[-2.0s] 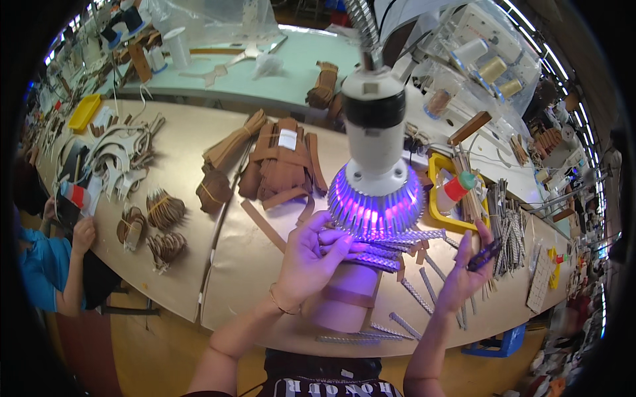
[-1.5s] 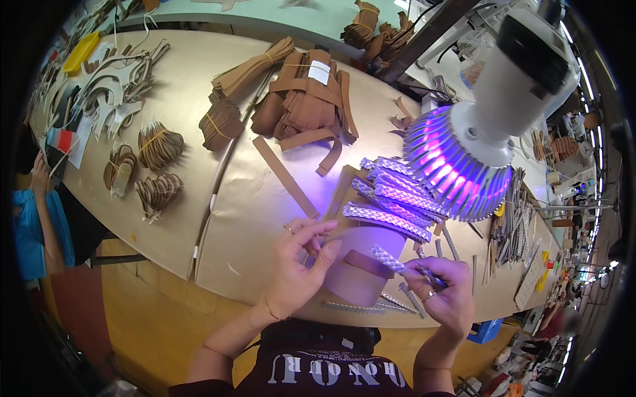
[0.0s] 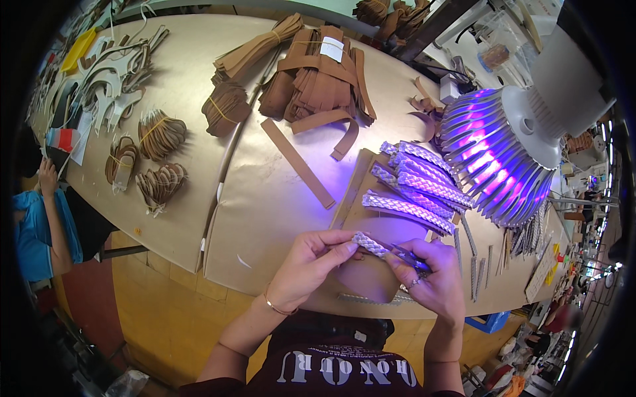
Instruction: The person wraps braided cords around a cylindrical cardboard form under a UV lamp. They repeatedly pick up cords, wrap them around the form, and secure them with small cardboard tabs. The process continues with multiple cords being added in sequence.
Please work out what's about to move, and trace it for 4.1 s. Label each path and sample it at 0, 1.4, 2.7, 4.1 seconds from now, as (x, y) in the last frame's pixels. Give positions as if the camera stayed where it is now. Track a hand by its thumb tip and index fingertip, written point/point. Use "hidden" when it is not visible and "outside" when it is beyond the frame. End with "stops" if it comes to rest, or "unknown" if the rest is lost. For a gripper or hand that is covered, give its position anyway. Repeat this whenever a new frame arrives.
silver braided cord: (372, 245) (371, 245) (379, 249) (382, 257)
brown leather strip: (358, 253) (362, 248) (383, 251) (389, 254)
left hand: (353, 245)/(366, 237) (353, 236)/(364, 235) (376, 293)/(376, 265) (368, 290)/(357, 254)
right hand: (393, 261)/(396, 255) (391, 259)/(402, 266) (389, 259)/(415, 242) (411, 268)/(405, 271)

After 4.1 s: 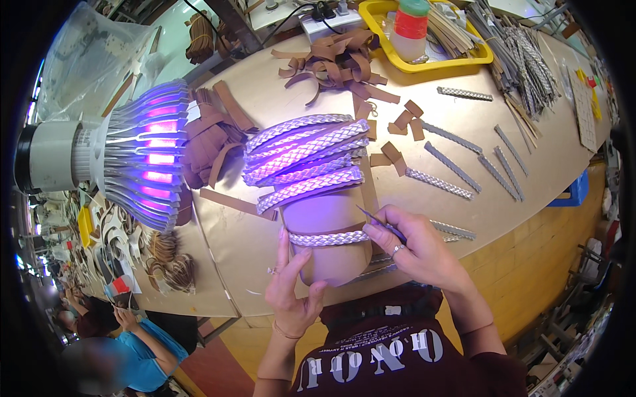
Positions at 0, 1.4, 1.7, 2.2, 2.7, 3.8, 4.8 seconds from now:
black thread snips: (385, 226) (381, 247) (433, 195) (419, 190) (422, 193) (416, 187) (454, 154)
silver braided cord: (328, 238) (359, 254) (341, 216) (397, 182) (397, 178) (401, 181) (320, 139)
brown leather strip: (328, 234) (340, 262) (353, 187) (409, 160) (413, 160) (372, 192) hidden
left hand: (326, 277)/(305, 248) (346, 274)/(334, 246) (340, 227)/(337, 213) (381, 190)/(378, 179) (393, 188)/(386, 177) (404, 192)/(395, 179) (344, 158)/(335, 127)
right hand: (368, 231)/(374, 233) (371, 260)/(375, 238) (399, 203)/(404, 163) (432, 193)/(403, 210) (433, 178)/(422, 224) (429, 183)/(417, 222) (447, 163)/(440, 153)

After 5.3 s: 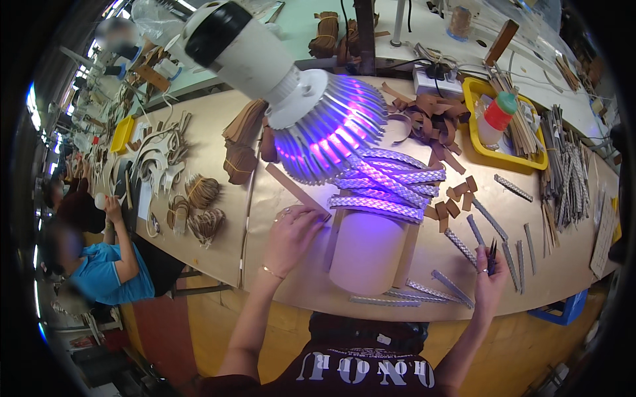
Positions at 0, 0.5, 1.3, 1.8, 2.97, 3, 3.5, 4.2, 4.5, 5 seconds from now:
black thread snips: (492, 258) (471, 261) (307, 237) (338, 222) (476, 285) (474, 288) (469, 283) (433, 250) (464, 230) (482, 235)
brown leather strip: (297, 192) (296, 191) (258, 194) (225, 269) (371, 245) stops
silver braided cord: (452, 288) (452, 288) (452, 288) (452, 288) (452, 288) (452, 288) (451, 267) (396, 177) (403, 163) hidden
left hand: (318, 225)/(316, 215) (323, 223)/(324, 214) (211, 194)/(221, 193) (195, 249)/(211, 246) (294, 230)/(299, 224) (289, 229)/(294, 224) (296, 247)/(302, 240) (331, 185)/(339, 172) (340, 182)/(345, 167) (347, 258)/(336, 231)
right hand: (482, 248)/(478, 254) (458, 252)/(456, 258) (320, 248)/(321, 231) (301, 263)/(307, 235) (457, 284)/(465, 279) (455, 289)/(465, 283) (464, 282)/(470, 274) (429, 225)/(431, 211) (441, 204)/(453, 194) (452, 238)/(445, 228)

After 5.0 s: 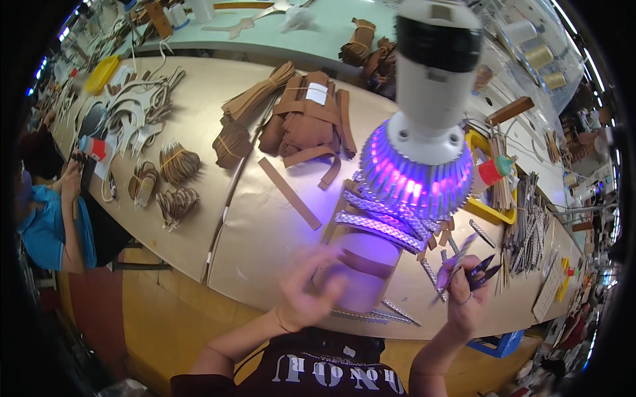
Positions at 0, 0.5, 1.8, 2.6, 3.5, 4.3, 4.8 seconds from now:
black thread snips: (481, 274) (380, 268) (373, 265) (373, 264) (383, 253) (430, 287) (412, 287)
brown leather strip: (365, 264) (365, 259) (349, 256) (348, 252) (350, 247) (368, 262) (365, 262)
silver braided cord: (455, 266) (348, 265) (342, 257) (340, 255) (360, 259) (374, 274) (363, 267)
left hand: (347, 275)/(340, 247) (340, 260)/(342, 249) (326, 257)/(322, 228) (325, 247)/(318, 225) (337, 243)/(322, 247) (337, 279)/(352, 259) (328, 277)/(344, 257)
right hand: (458, 273)/(450, 263) (367, 277)/(368, 267) (362, 270)/(367, 267) (360, 269)/(368, 265) (368, 264)/(386, 252) (400, 289)/(405, 280) (396, 283)/(391, 292)

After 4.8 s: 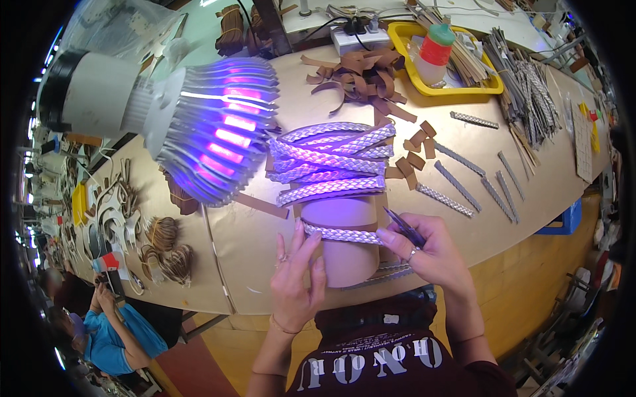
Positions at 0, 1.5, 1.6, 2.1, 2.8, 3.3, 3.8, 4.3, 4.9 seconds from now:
black thread snips: (405, 229) (386, 231) (390, 230) (438, 209) (429, 194) (433, 189) (430, 197) (445, 128) (478, 161)
brown leather strip: (341, 227) (334, 226) (349, 229) (365, 181) (433, 163) (401, 169) (400, 177) hidden hidden
silver braided cord: (341, 234) (329, 228) (345, 233) (354, 205) (413, 181) (419, 176) (423, 188) (371, 154) (348, 149)
left hand: (315, 259)/(316, 234) (319, 257)/(309, 226) (339, 253)/(335, 221) (354, 213)/(350, 202) (412, 191)/(404, 138) (414, 181)/(405, 142) (415, 193)/(408, 154) (377, 180)/(377, 165) (328, 171)/(324, 157)
right hand: (382, 235)/(387, 245) (361, 235)/(371, 219) (363, 241)/(371, 221) (417, 212)/(404, 183) (439, 188)/(423, 212) (443, 179)/(422, 211) (442, 183)/(430, 226) (451, 119)/(429, 113) (475, 163)/(463, 151)

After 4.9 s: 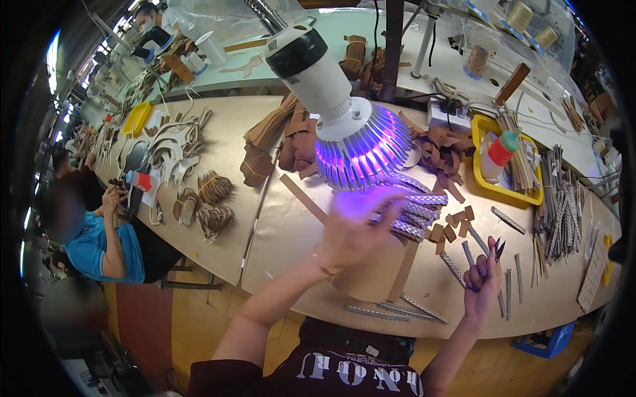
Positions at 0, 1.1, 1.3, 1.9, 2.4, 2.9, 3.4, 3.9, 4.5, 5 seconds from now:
black thread snips: (497, 252) (422, 287) (433, 270) (446, 308) (465, 293) (450, 242) (459, 236) (479, 286) (394, 289) (388, 267)
brown leather strip: (303, 198) (368, 279) (370, 266) (372, 260) (372, 260) (372, 260) (372, 260) (372, 260) (377, 259) (361, 249)
silver braided cord: hidden hidden hidden hidden hidden hidden hidden (459, 276) (371, 277) (361, 256)
silver braided cord: (423, 308) (423, 308) (423, 308) (418, 303) (447, 276) (409, 197) (411, 200) hidden hidden hidden
left hand: (391, 208)/(393, 197) (332, 259)/(340, 259) (326, 247)/(333, 246) (300, 243)/(296, 226) (344, 269)/(345, 257) (357, 193)/(363, 182) (326, 187)/(332, 176) (404, 300)/(411, 286) (358, 259)/(356, 246) (345, 253)/(345, 232)
right hand: (494, 253)/(489, 240) (387, 304)/(405, 292) (405, 273)/(419, 274) (429, 305)/(440, 298) (446, 292)/(449, 288) (429, 225)/(444, 202) (422, 232)/(432, 215) (460, 287)/(452, 251) (393, 284)/(386, 273) (379, 266)/(379, 263)

